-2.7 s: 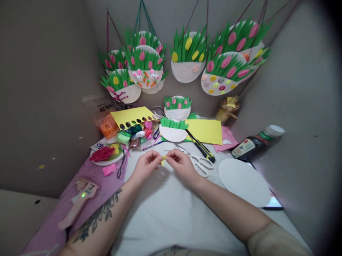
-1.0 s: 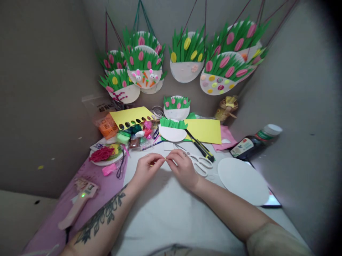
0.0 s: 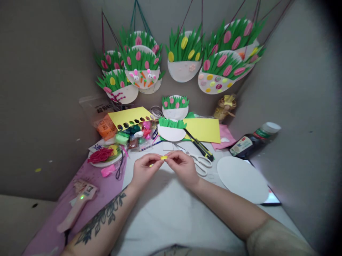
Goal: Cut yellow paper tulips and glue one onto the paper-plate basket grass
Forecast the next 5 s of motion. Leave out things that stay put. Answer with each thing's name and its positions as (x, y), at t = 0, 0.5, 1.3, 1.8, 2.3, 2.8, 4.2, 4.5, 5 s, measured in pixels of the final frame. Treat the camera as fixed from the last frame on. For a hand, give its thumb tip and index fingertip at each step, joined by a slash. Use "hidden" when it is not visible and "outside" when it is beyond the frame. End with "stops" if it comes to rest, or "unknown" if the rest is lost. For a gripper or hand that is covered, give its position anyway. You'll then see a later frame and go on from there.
left hand: (163, 161)/(161, 161) (164, 161)/(161, 162) (163, 162)/(159, 164) (163, 160)/(157, 154) (163, 160)/(163, 162) (159, 157)/(158, 161) (161, 158)/(160, 161) (156, 153)/(154, 158) (156, 153)/(155, 159)
right hand: (167, 159)/(168, 160) (168, 161)/(169, 162) (167, 161)/(172, 159) (167, 158)/(167, 161) (168, 158)/(167, 161) (170, 155)/(170, 160) (164, 161)/(166, 163) (162, 163)/(164, 166) (163, 162)/(163, 163)

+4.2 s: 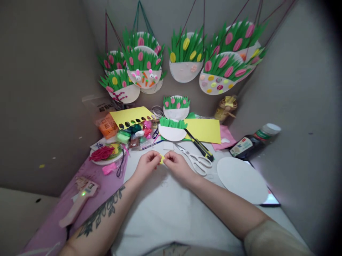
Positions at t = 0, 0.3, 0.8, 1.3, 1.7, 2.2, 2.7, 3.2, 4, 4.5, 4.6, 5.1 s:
left hand: (162, 157)/(161, 160) (156, 152)/(155, 157) (156, 152)/(155, 157) (156, 155)/(158, 157) (153, 163)/(159, 163) (155, 165)/(161, 165) (157, 166)/(161, 167) stops
right hand: (164, 160)/(166, 162) (163, 162)/(165, 165) (163, 161)/(163, 162) (167, 155)/(167, 158) (167, 156)/(166, 160) (163, 157)/(162, 159) (164, 157)/(163, 160) (166, 158)/(162, 157) (166, 162)/(158, 160) (166, 162)/(157, 157) (166, 162)/(157, 158) (168, 162)/(160, 160)

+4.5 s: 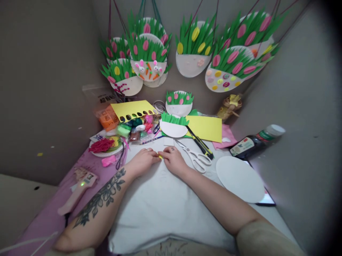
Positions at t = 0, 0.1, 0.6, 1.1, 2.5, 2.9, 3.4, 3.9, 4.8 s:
left hand: (157, 163)/(161, 162) (157, 163)/(161, 162) (156, 162)/(163, 161) (157, 162)/(163, 162) (157, 156)/(160, 153) (156, 153)/(158, 153) (155, 152)/(159, 152) (156, 153)/(158, 154) (161, 149)/(160, 150)
right hand: (166, 157)/(157, 152) (166, 158)/(157, 153) (168, 157)/(160, 154) (165, 159)/(158, 158) (165, 159)/(159, 160) (165, 160)/(159, 160) (166, 160)/(159, 160) (167, 160)/(159, 160) (164, 154)/(164, 156)

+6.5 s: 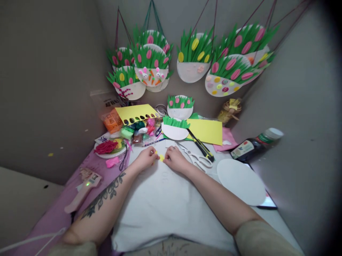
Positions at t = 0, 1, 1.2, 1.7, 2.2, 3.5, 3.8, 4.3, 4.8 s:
small yellow paper petal piece: (157, 153) (157, 153) (158, 155) (159, 155) (157, 152) (165, 153) stops
left hand: (157, 155)/(156, 155) (158, 156)/(157, 156) (160, 158)/(159, 158) (159, 157)/(158, 157) (158, 151)/(155, 152) (163, 155)/(163, 156) stops
right hand: (164, 160)/(166, 160) (170, 157)/(165, 159) (169, 158)/(164, 161) (163, 161)/(164, 157) (165, 158)/(165, 158) (167, 148)/(169, 151) stops

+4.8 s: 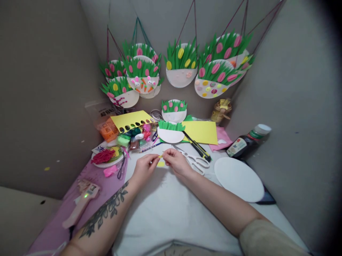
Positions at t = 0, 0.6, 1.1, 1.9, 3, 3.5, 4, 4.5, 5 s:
right hand: (162, 154)/(164, 156) (162, 155)/(165, 157) (162, 159)/(160, 159) (163, 160)/(161, 159) (162, 160)/(161, 161) (161, 161)/(161, 161) (162, 160)/(163, 161) (164, 157)/(165, 160) (165, 159)/(165, 161)

